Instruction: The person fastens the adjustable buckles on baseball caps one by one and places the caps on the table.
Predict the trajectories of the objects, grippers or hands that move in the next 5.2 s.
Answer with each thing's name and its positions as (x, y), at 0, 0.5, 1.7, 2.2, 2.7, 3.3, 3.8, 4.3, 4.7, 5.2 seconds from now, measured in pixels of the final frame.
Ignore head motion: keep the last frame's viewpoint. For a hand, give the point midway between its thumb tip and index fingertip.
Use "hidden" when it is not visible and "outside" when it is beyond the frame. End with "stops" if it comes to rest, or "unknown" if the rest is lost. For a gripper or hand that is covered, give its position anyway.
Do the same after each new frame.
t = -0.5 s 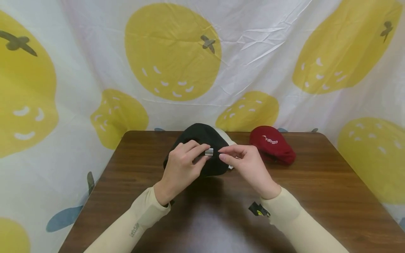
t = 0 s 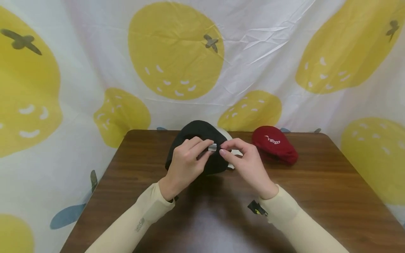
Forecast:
left hand: (215, 147) (221, 139) (216, 148) (214, 149) (213, 149) (211, 150) stops
right hand: (223, 148) (229, 140) (227, 145) (227, 147) (229, 148) (230, 148) (230, 149) (230, 149) (231, 150) (228, 151)

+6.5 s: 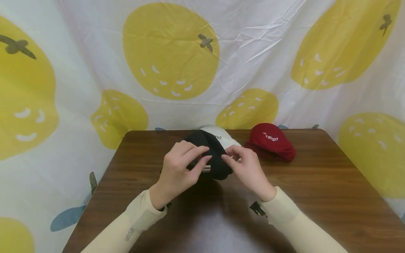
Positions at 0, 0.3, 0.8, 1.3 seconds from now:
black baseball cap: (200, 157) (196, 174) (197, 186) hidden
left hand: (211, 151) (203, 133) (214, 165) unknown

